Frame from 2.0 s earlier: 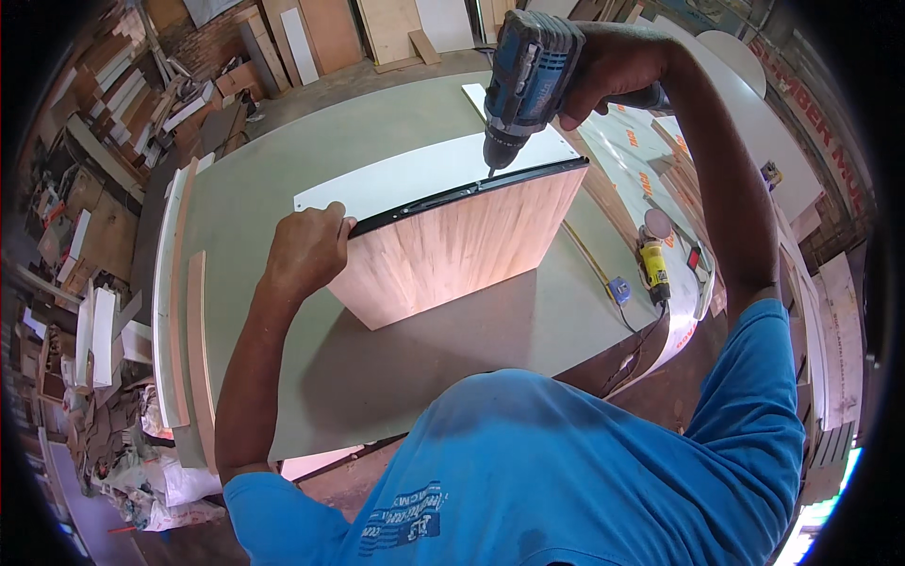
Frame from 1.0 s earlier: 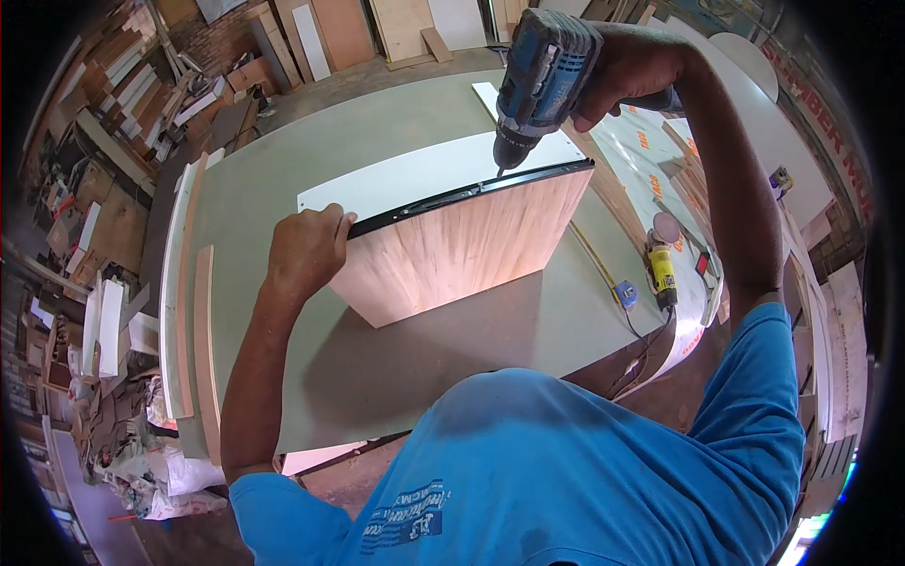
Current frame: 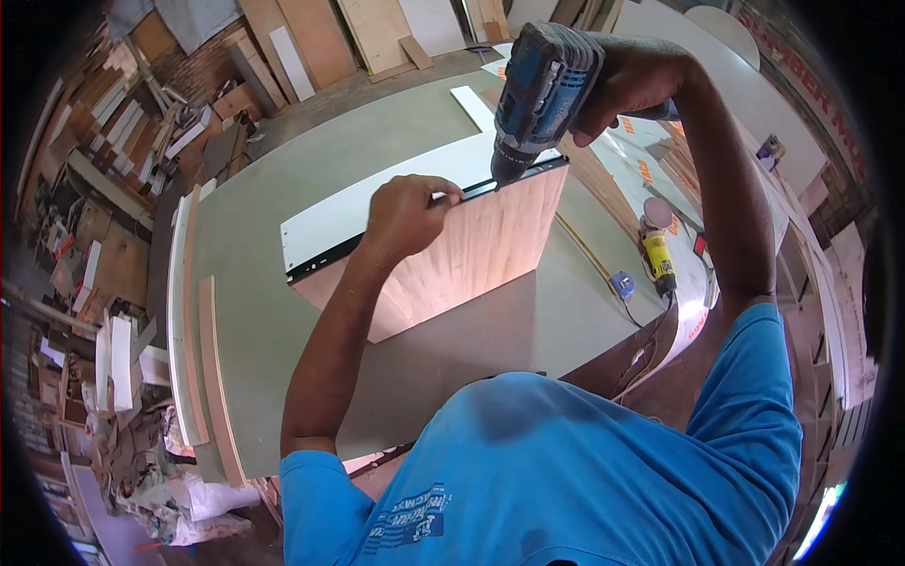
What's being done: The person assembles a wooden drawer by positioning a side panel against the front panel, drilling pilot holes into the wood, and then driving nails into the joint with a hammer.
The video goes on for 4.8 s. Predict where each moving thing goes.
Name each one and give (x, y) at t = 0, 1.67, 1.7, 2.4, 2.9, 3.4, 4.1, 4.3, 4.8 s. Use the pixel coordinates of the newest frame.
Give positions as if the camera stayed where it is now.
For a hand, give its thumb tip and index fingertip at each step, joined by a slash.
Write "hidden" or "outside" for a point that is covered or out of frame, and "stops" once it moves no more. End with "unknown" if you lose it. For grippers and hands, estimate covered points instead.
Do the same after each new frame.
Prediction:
blue cordless drill: (547, 88) (622, 98) (623, 97) (628, 106) (633, 112) (654, 181) (660, 217) (659, 229) (680, 149)
black metal drawer slide rail: (455, 197) (471, 195) (471, 195) (410, 217) (419, 206) (445, 201) (445, 201) (433, 204) (233, 332)
left hand: (451, 205)/(457, 194) (442, 199)/(448, 194) (441, 199)/(448, 194) (467, 186)/(448, 193) (462, 180)/(454, 184) (303, 348)/(308, 357) (361, 249)/(327, 225) (396, 247)/(375, 222) (269, 378)/(262, 389)
right hand: (584, 143)/(546, 102) (655, 154)/(613, 96) (654, 154)/(613, 98) (664, 163)/(612, 85) (666, 173)/(616, 96) (684, 237)/(645, 163) (678, 265)/(656, 197) (676, 274)/(663, 213) (688, 201)/(673, 154)

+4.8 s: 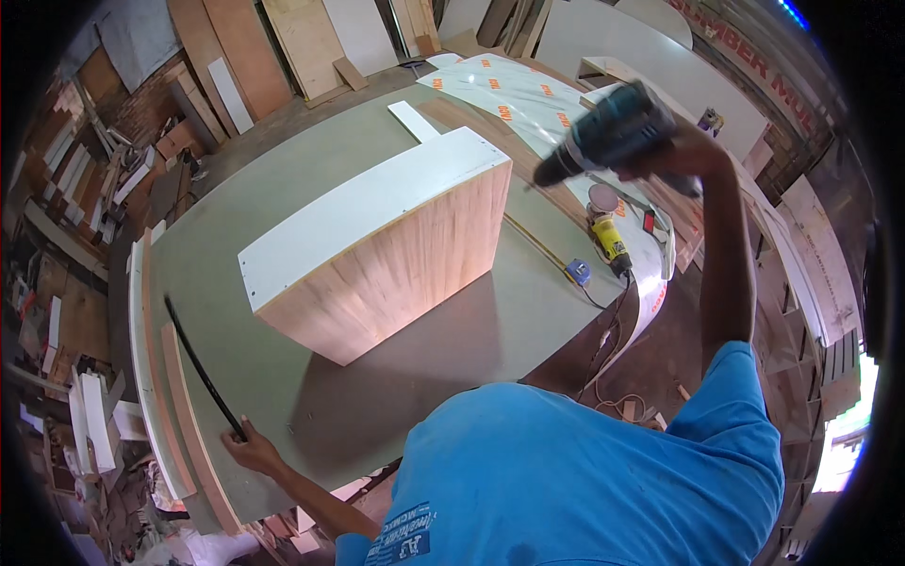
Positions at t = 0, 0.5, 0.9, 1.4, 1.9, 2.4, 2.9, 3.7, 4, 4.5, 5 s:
blue cordless drill: (617, 130) (544, 76) (538, 72) (508, 64) (508, 62) (503, 60) (498, 54) (507, 49) (499, 46) (498, 42) (506, 37)
white wooden drawer: (385, 252) (385, 252) (385, 252) (385, 252) (401, 253) (399, 251) (402, 244) stops
black metal drawer slide rail: (202, 375) (274, 403) (264, 317) stops
left hand: (245, 418)/(240, 430) (292, 431)/(285, 443) (255, 423)/(246, 434) (303, 196)/(286, 193) (444, 151)/(411, 159) (457, 150)/(445, 134) (494, 160)/(498, 149) (496, 159)/(496, 150) (497, 159)/(495, 149) (496, 148)/(493, 145) (461, 130)/(449, 132)
right hand: (630, 178)/(610, 136) (558, 111)/(544, 97) (560, 111)/(544, 95) (541, 97)/(532, 87) (541, 92)/(534, 85) (535, 90)/(527, 84) (538, 84)/(537, 81) (543, 79)/(521, 76) (539, 75)/(508, 72) (538, 70)/(511, 64) (530, 67)/(522, 59)

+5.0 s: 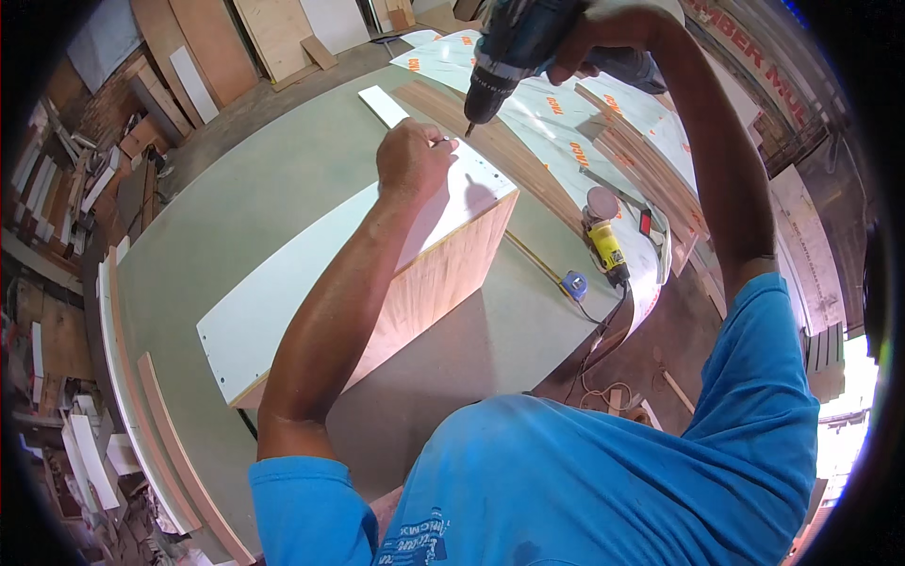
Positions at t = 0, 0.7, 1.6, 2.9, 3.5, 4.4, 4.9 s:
blue cordless drill: (527, 33) (530, 59) (501, 49) (501, 39) (503, 39) (545, 235) (546, 249)
white wooden drawer: (389, 272) (390, 272) (392, 274) (386, 275) (385, 273) (366, 283) (366, 283)
left hand: (455, 143)/(438, 144) (441, 145)/(432, 146) (447, 144)/(435, 149) (482, 166)/(471, 160) (481, 162)/(470, 159) (253, 468)/(256, 471) (281, 458)/(275, 462)
right hand: (558, 78)/(545, 62) (557, 106)/(542, 92) (543, 90)/(532, 83) (552, 84)/(541, 78) (553, 93)/(533, 83) (528, 232)/(523, 237) (531, 248)/(527, 252)

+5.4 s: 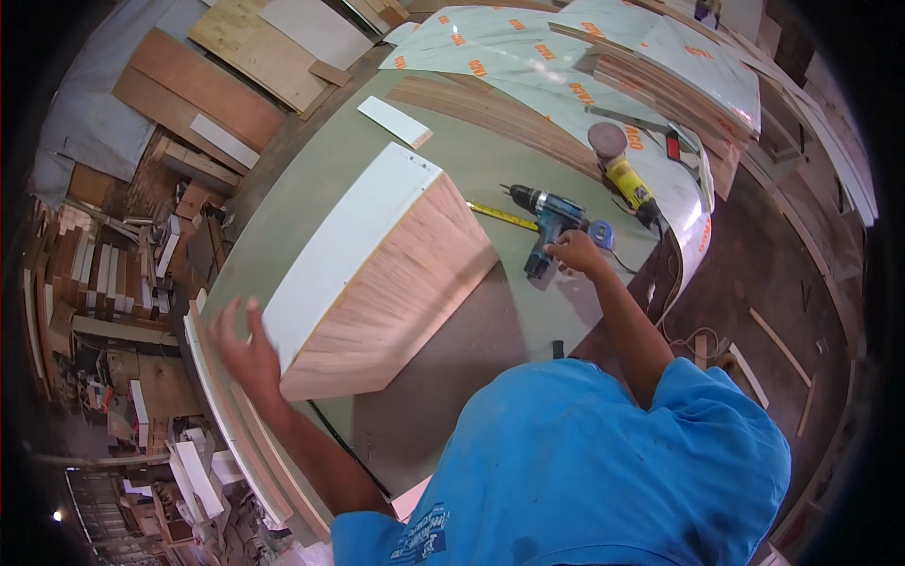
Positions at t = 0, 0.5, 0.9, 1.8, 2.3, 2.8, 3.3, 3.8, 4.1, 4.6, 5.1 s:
white wooden drawer: (375, 283) (380, 281) (416, 324) (487, 386) (482, 392) (482, 391) (477, 390) (473, 394) (479, 400) (472, 401) (429, 401)
left hand: (251, 306)/(237, 307) (334, 254)/(301, 265) (405, 331)/(348, 325) (531, 456)/(498, 467) (501, 469)/(476, 481) (508, 464)/(487, 462) (525, 453)/(498, 449) (528, 451)/(507, 446) (461, 384)/(432, 376) (429, 324)/(408, 321) (366, 348)/(343, 351)
right hand: (548, 250)/(559, 254) (582, 328)/(588, 329) (605, 360)/(605, 359) (663, 395)/(660, 393) (639, 396)/(634, 399) (634, 376)/(629, 378) (634, 380)/(631, 383) (630, 391)/(629, 394) (624, 371)/(627, 380) (586, 396)/(589, 402) (574, 362)/(567, 354)

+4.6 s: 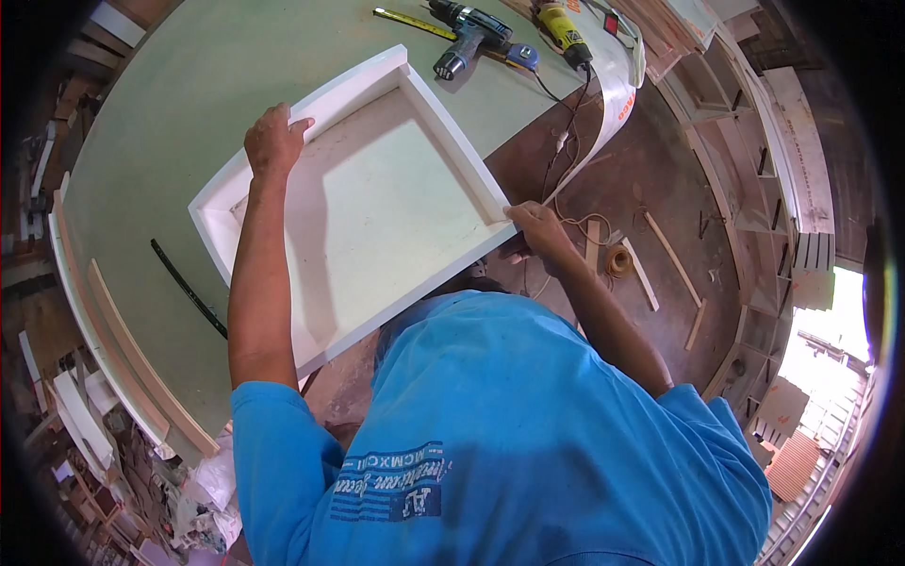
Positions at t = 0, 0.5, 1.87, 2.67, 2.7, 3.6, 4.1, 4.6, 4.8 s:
white wooden drawer: (361, 205) (306, 187) (336, 144) (353, 144) (357, 142) (354, 145) (351, 157) (319, 144) (318, 156)
left hand: (311, 120)/(286, 118) (232, 111)/(201, 118) (284, 68)/(273, 38) (274, 59)/(259, 49) (279, 59)/(263, 48) (287, 47)/(265, 43) (294, 46)/(269, 45) (271, 42)/(252, 27) (284, 61)/(267, 44)
right hand: (508, 206)/(507, 222) (492, 165)/(480, 163) (422, 165)/(438, 184) (411, 136)/(419, 153) (418, 145)/(422, 158) (418, 143)/(418, 152) (418, 166)/(422, 173) (415, 200)/(425, 198) (417, 216)/(430, 213)

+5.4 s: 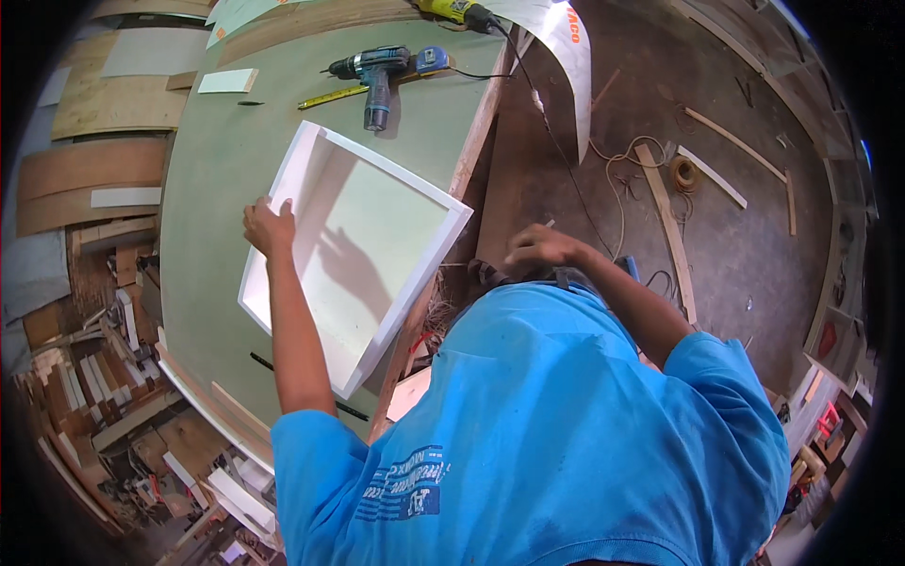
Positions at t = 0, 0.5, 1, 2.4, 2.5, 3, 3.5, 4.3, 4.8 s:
white wooden drawer: (349, 252) (353, 251) (351, 249) (326, 253) (289, 239) (263, 209) (255, 189) (260, 178) (240, 201)
left hand: (289, 202)/(269, 203) (454, 236)/(437, 234) (453, 231)/(425, 240) (348, 209)/(330, 215) (281, 188)/(272, 201) (182, 93)/(187, 121) (204, 61)/(210, 87) (222, 49)/(218, 81) (249, 66)/(235, 54)
right hand: (511, 260)/(521, 265) (616, 243)/(617, 248) (591, 226)/(591, 221) (614, 239)/(614, 239) (615, 237)/(616, 238) (601, 235)/(603, 237) (602, 254)/(603, 245) (574, 263)/(574, 261) (577, 272)/(578, 273)

